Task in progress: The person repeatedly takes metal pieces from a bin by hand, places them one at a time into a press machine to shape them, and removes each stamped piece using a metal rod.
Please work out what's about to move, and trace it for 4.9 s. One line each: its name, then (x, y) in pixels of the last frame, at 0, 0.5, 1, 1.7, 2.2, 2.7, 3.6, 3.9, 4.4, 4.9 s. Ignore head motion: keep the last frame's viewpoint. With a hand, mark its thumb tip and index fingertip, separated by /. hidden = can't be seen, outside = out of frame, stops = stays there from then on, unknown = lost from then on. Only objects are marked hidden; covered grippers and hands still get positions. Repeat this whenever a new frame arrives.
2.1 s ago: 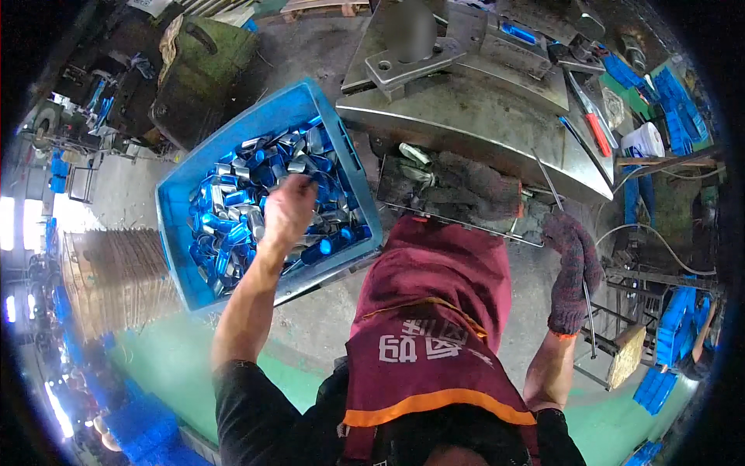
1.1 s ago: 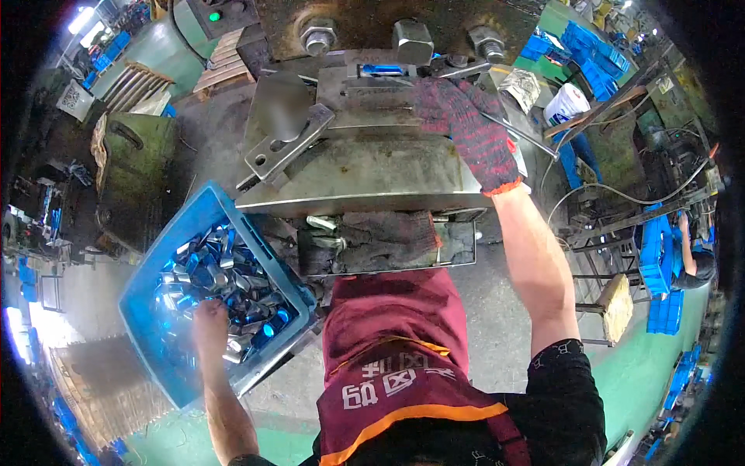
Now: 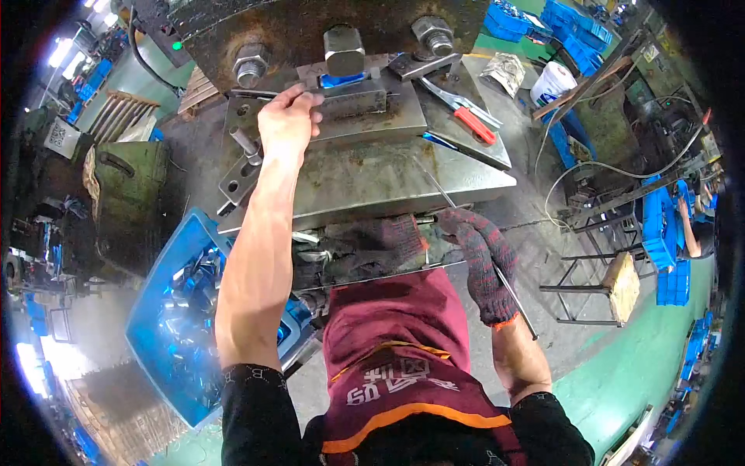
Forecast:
thin metal rod: (478, 242) (484, 250) (485, 253) (453, 146) (424, 162) (478, 241) (433, 142) (488, 210) (495, 252) (507, 250)
blue metal piece: (342, 79) (325, 84) (325, 84) (325, 84) hidden hidden hidden hidden hidden hidden
blue metal piece: hidden hidden hidden (219, 310) (241, 280) (342, 78) stops
left hand: (308, 96)/(307, 90) (220, 280)/(216, 272) (262, 288)/(253, 294) (225, 312)/(222, 305) (230, 279)/(228, 275) (323, 85)/(318, 83) (238, 337)/(232, 329) (237, 343)/(228, 331) (272, 341)/(282, 316) (231, 312)/(223, 307)
right hand: (466, 237)/(456, 217) (477, 242)/(458, 217) (487, 256)/(470, 235) (435, 133)/(415, 117) (404, 149)/(392, 131) (464, 228)/(449, 212) (392, 116)/(379, 105) (486, 206)/(466, 182) (496, 247)/(479, 221) (496, 236)/(477, 212)

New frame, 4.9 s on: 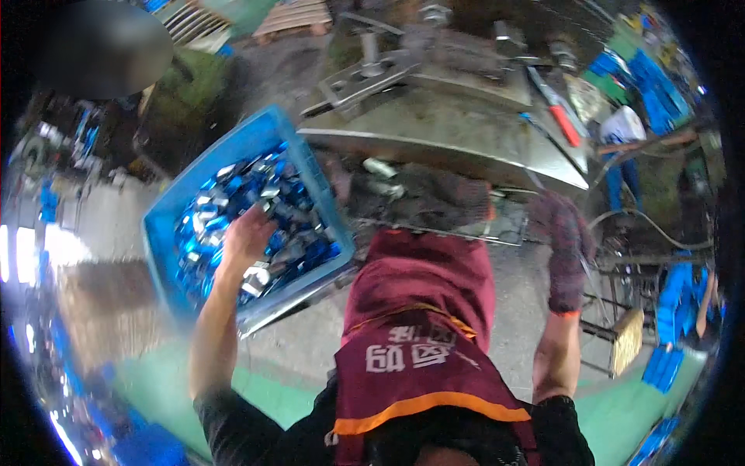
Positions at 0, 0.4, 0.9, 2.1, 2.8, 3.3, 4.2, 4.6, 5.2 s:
thin metal rod: (570, 235) (561, 117) (524, 126) (554, 233) (547, 237) (558, 93) (549, 182) (535, 160) (550, 217)
blue metal piece: hidden (276, 217) (276, 204) (471, 34) (471, 34) (472, 34) hidden hidden hidden
blue metal piece: hidden hidden hidden hidden hidden (279, 217) (468, 36) (461, 35) (461, 35)
left hand: (269, 227)/(261, 220) (268, 229)/(267, 220) (257, 207)/(254, 203) (279, 191)/(276, 182) (279, 230)/(270, 221) (264, 228)/(260, 222) (437, 47)/(426, 42) (304, 186)/(301, 177) (295, 263)/(296, 246)
right hand: (567, 219)/(553, 194) (540, 87)/(522, 77) (508, 104)/(504, 82) (531, 211)/(519, 187) (547, 233)/(535, 208) (533, 65)/(517, 57) (536, 179)/(533, 151) (525, 159)/(519, 134) (558, 233)/(549, 206)

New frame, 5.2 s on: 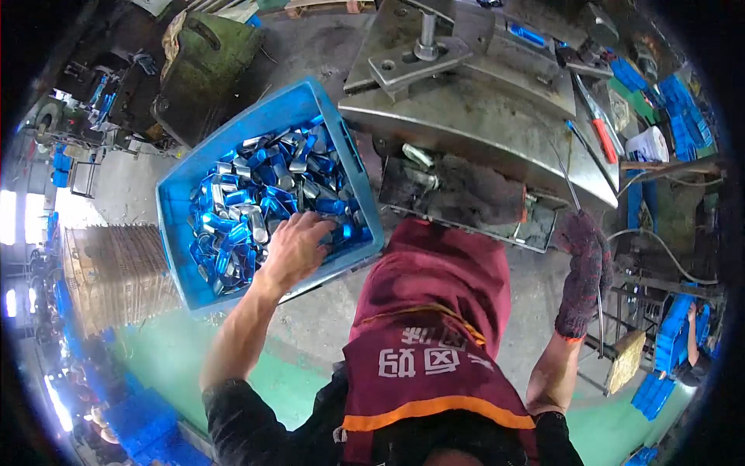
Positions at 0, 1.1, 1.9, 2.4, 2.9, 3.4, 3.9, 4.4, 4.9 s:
thin metal rod: (587, 233) (611, 154) (594, 196) (567, 222) (567, 243) (581, 262) (595, 211) (584, 108) (597, 194)
blue metal piece: hidden (286, 227) (509, 71) (527, 35) (527, 35) (527, 35) hidden hidden hidden
blue metal piece: hidden hidden hidden hidden hidden (283, 184) (291, 205) (399, 140) (530, 34)
left hand: (322, 241)/(325, 224) (287, 236)/(283, 225) (481, 66)/(471, 64) (443, 79)/(437, 70) (317, 200)/(323, 187) (277, 176)/(277, 174) (281, 202)/(275, 202) (371, 147)/(369, 151) (498, 39)/(491, 35)
right hand: (593, 250)/(587, 221) (603, 132)/(586, 109) (583, 193)/(582, 171) (561, 219)/(557, 197) (572, 251)/(561, 230) (586, 264)/(577, 241) (593, 202)/(583, 172) (573, 86)/(566, 70) (586, 180)/(586, 160)

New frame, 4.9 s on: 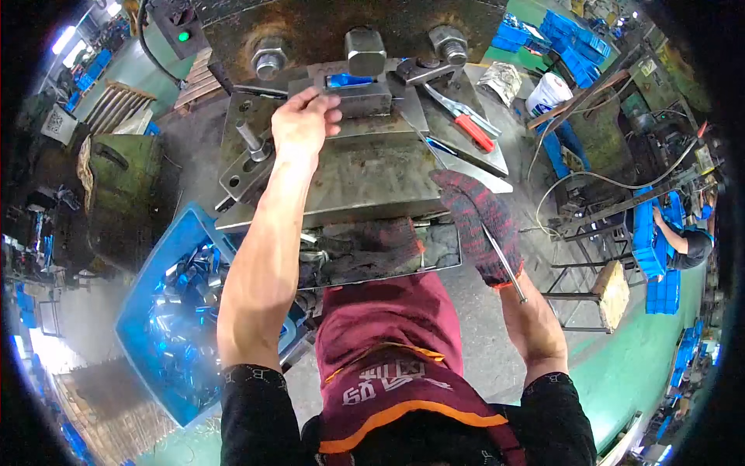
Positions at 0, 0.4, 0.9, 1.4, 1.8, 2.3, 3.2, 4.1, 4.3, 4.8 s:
thin metal rod: (467, 204) (481, 218) (485, 252) (485, 264) (505, 259) (462, 147) (477, 222) (434, 162) (417, 138) (480, 212)
blue metal piece: hidden hidden hidden hidden (208, 319) (208, 312) (347, 82) (351, 79) (348, 80) (343, 82)
left hand: (325, 98)/(322, 94) (223, 266)/(219, 257) (244, 359)/(236, 342) (221, 330)/(215, 319) (218, 321)/(212, 310) (206, 328)/(204, 316) (329, 96)/(323, 92) (251, 300)/(253, 290) (254, 298)/(256, 287) (197, 321)/(190, 314)
right hand: (449, 198)/(444, 177) (463, 207)/(452, 177) (483, 252)/(475, 231) (486, 263)/(474, 243) (502, 260)/(492, 240) (428, 133)/(416, 117) (460, 213)/(453, 189) (398, 144)/(389, 129) (391, 126)/(384, 110) (482, 213)/(459, 188)

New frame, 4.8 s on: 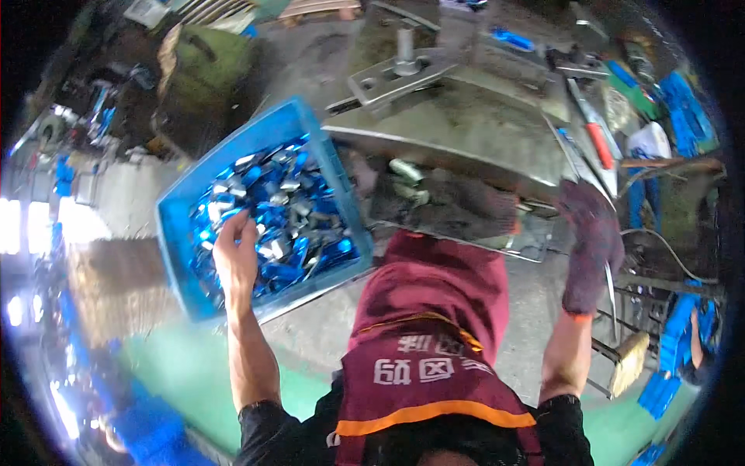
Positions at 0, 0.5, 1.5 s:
thin metal rod: (595, 219) (581, 255) (566, 152)
left hand: (254, 225)/(248, 215) (277, 222)/(281, 212) (313, 174)/(314, 172)
right hand: (599, 220)/(583, 189) (587, 261)/(577, 234) (556, 134)/(554, 113)

